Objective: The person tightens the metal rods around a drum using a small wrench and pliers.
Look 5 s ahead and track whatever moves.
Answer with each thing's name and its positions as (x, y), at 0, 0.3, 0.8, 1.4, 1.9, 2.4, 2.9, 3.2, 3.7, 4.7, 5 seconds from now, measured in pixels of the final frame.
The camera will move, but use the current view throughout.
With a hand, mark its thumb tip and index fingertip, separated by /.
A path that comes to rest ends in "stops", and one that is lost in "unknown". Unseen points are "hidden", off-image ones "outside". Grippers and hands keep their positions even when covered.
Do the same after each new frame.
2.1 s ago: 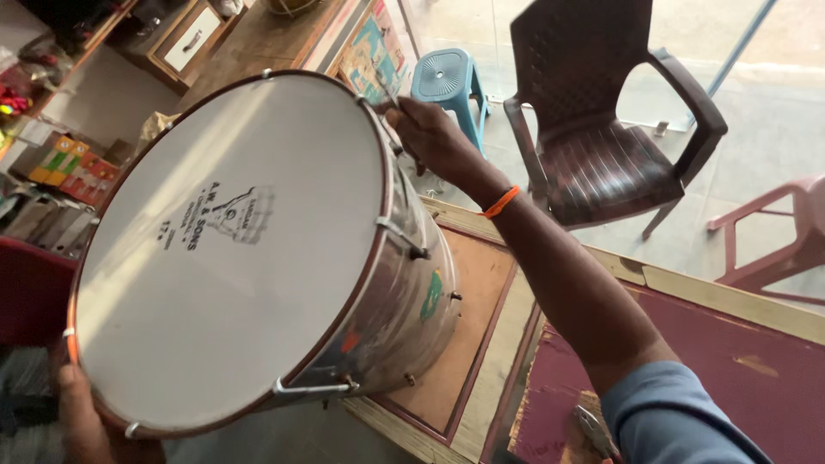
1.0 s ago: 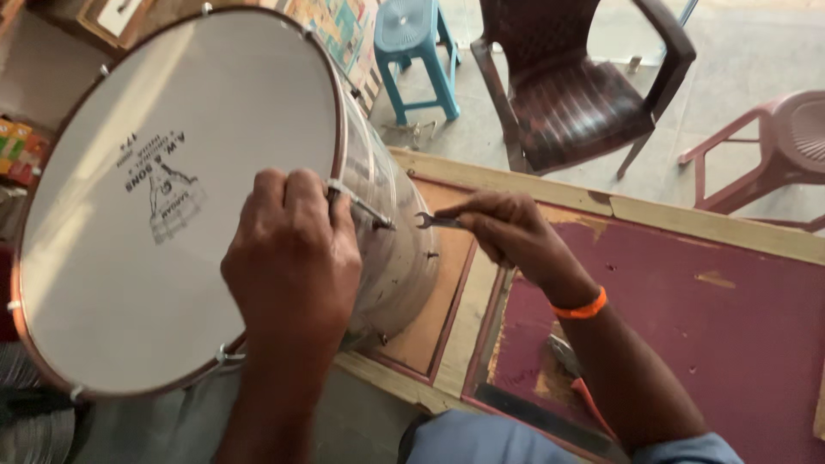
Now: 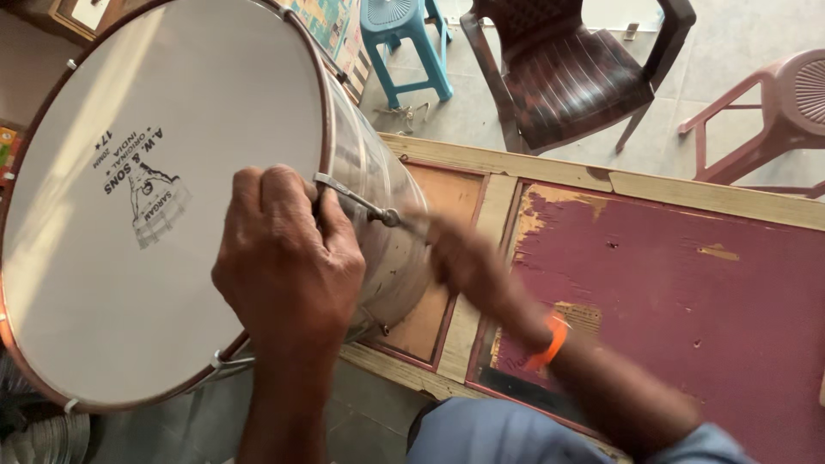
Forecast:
metal drum with white head: (213, 206) (218, 211) (223, 210) (206, 223) (175, 249) (187, 232) (185, 228) (195, 213) (197, 229) (187, 243) (165, 280)
small steel wrench: (411, 227) (410, 273) (425, 207) (414, 214) (490, 283) (447, 180) (361, 162) (363, 161) (435, 191) (408, 231) (427, 280)
left hand: (329, 198)/(305, 208) (332, 200)/(305, 212) (329, 195)/(308, 210) (327, 202)/(301, 210) (319, 213)/(290, 217) (322, 215)/(284, 233) (336, 204)/(301, 225) (331, 199)/(304, 221) (320, 195)/(299, 212) (316, 204)/(296, 217) (312, 228)/(287, 220)
right hand: (444, 218)/(404, 206) (429, 295)/(412, 287) (446, 194)/(423, 195) (441, 185)/(406, 195) (508, 300)/(489, 260) (450, 195)/(446, 201) (336, 157)/(327, 143) (339, 150)/(335, 137) (443, 201)/(431, 203) (401, 241)/(400, 262) (451, 311)/(431, 293)

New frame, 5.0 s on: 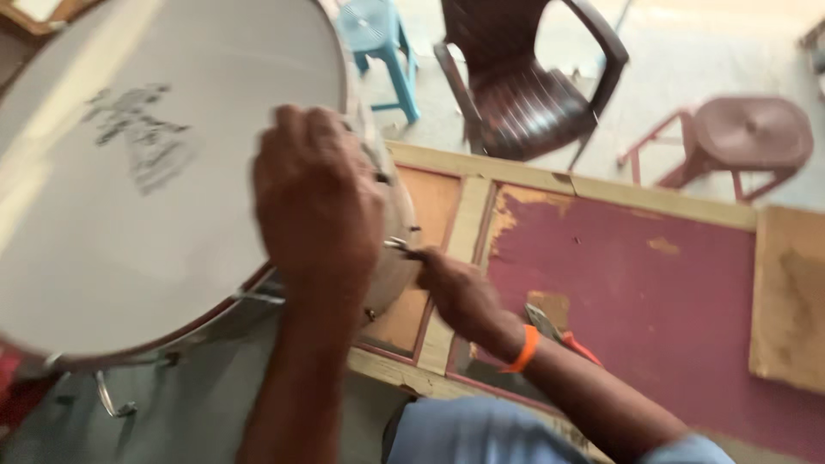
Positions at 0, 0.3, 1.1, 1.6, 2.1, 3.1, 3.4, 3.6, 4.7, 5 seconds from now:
metal drum with white head: (200, 170) (166, 158) (234, 144) (253, 158) (64, 249) (16, 194) (1, 181) outside (76, 193) (66, 191)
small steel wrench: (409, 250) (478, 295) (498, 304) stops
red-handled pliers: (563, 338) (563, 338) (562, 344) outside outside outside outside outside outside outside
left hand: (342, 142)/(326, 126) (154, 211)/(161, 204) (27, 116)/(34, 74) (20, 96)/(44, 115) outside/(9, 190) (32, 173)/(12, 131) (27, 176)/(11, 139) (13, 183)/outside (103, 269)/(79, 240) (98, 274)/(75, 248)
right hand: (433, 273)/(415, 255) (500, 311)/(481, 282) (592, 351)/(614, 327) (246, 348)/(266, 308) outside (105, 321)/(99, 315) outside (14, 315)/(53, 313) (29, 400)/(40, 382) outside/(11, 299)

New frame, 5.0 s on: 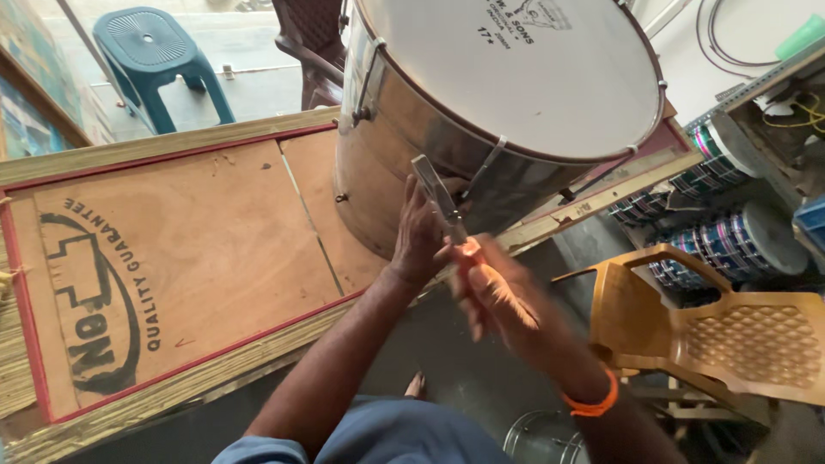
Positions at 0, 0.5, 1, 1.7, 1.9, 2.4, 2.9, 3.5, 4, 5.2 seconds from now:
metal drum with white head: (492, 110) (483, 104) (487, 118) (491, 107) (501, 104) (540, 60) (586, 30) (638, 63) (637, 67) (614, 60)
red-handled pliers: (458, 232) (443, 249) (517, 266) (583, 323) (716, 210) (645, 255) (646, 220) (684, 209) (686, 177) (603, 191)
left hand: (467, 212)/(462, 187) (458, 213)/(458, 189) (468, 214)/(465, 193) (355, 53)/(340, 23) (412, 86)/(361, 49) (571, 155)/(585, 125) (574, 129)/(591, 112) (667, 135)/(666, 104) (649, 136)/(644, 117) (621, 156)/(638, 138)
right hand: (477, 272)/(449, 264) (448, 286)/(412, 274) (548, 288)/(502, 274) (587, 332)/(600, 297) (711, 243)/(723, 219) (619, 304)/(612, 260) (600, 238)/(595, 204) (658, 219)/(628, 206) (644, 194)/(634, 172) (592, 210)/(580, 209)

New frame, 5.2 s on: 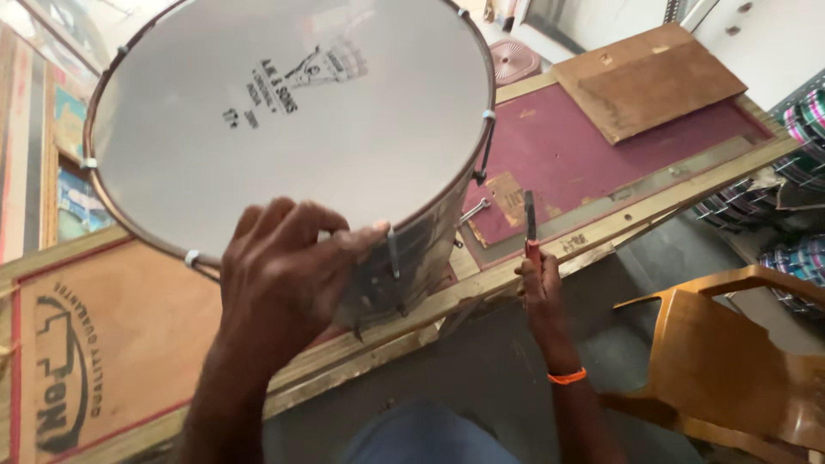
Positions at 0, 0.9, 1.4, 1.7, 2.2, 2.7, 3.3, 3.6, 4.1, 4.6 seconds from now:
metal drum with white head: (297, 148) (402, 108) (427, 85) (425, 75) (339, 142) (415, 57) (400, 53) (388, 69) (376, 80) (375, 79)
red-handled pliers: (531, 238) (541, 185) (541, 185) (541, 185) (541, 185) (517, 193) (509, 116) (488, 143) (535, 90) (514, 99)
left hand: (367, 256)/(376, 233) (475, 155)/(463, 154) (486, 145)/(480, 138) (491, 138)/(480, 123) (384, 245)/(368, 282) (463, 111)/(446, 85) (463, 114)/(439, 90) (465, 119)/(441, 95) stops
right hand: (528, 261)/(526, 256) (466, 224)/(473, 197) (447, 221)/(466, 204) (449, 213)/(460, 199) (464, 231)/(461, 220) (527, 224)/(531, 199) (512, 144)/(512, 125) (509, 173)/(502, 177) (533, 137)/(501, 105) (511, 154)/(473, 132)

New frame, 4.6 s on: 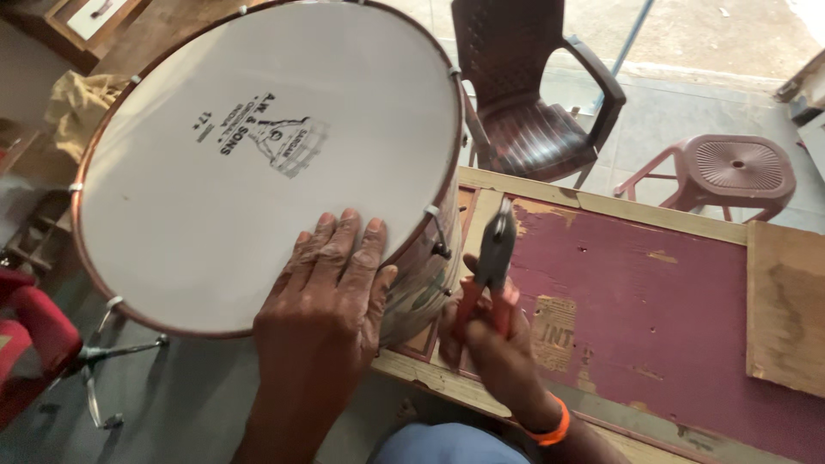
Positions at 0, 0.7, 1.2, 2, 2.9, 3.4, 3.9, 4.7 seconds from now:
metal drum with white head: (271, 174) (275, 173) (302, 168) (357, 194) (347, 189) (352, 184) (370, 186) (372, 193)
small steel wrench: (499, 315) (499, 315) (499, 315) (499, 310) (529, 290) (490, 280) (471, 273) (465, 280)
red-handled pliers: (490, 277) (426, 263) (532, 218) (620, 341) stops
left hand: (387, 268)/(374, 223) (376, 263)/(360, 220) (423, 235)/(412, 226) (419, 225)/(405, 233) (428, 219)/(409, 230) (427, 230)/(416, 225) (434, 222)/(420, 226) (435, 222)/(420, 235)
right hand: (465, 326)/(455, 265) (432, 291)/(434, 270) (507, 238)/(516, 219) (523, 323)/(519, 301) (556, 287)/(550, 284) (539, 303)/(525, 304) (489, 304)/(488, 302) (481, 310)/(479, 308)

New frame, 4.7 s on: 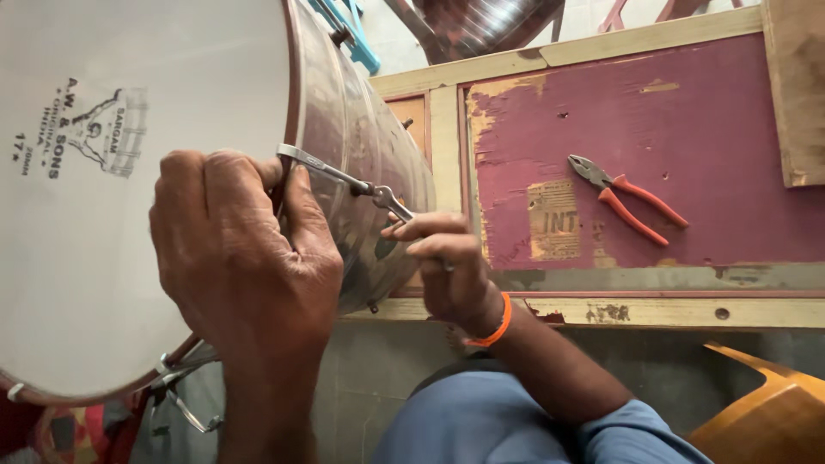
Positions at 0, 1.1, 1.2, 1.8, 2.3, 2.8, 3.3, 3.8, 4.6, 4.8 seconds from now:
metal drum with white head: (181, 174) (171, 182) (170, 187) (172, 189) (146, 212) (124, 186) (172, 172) (136, 197) (213, 173) (214, 177)
small steel wrench: (404, 215) (393, 218) (405, 202) (396, 228) (389, 202) (263, 229) (376, 241) (454, 249) (421, 240) (443, 218)
left hand: (302, 173)/(277, 201) (297, 183)/(272, 205) (299, 182)/(274, 204) (298, 185)/(273, 207) (299, 201)/(274, 215) outside/(10, 343) outside/(7, 251) (320, 210)/(289, 192) (333, 192)/(326, 163) (327, 197)/(319, 174)
right hand: (423, 245)/(421, 244) (398, 256)/(396, 252) (460, 189)/(446, 205) (399, 257)/(399, 255) (445, 137)/(428, 131) (322, 187)/(341, 162) (260, 364)/(263, 360) (492, 223)/(488, 224) (418, 291)/(411, 291) (451, 215)/(443, 223)

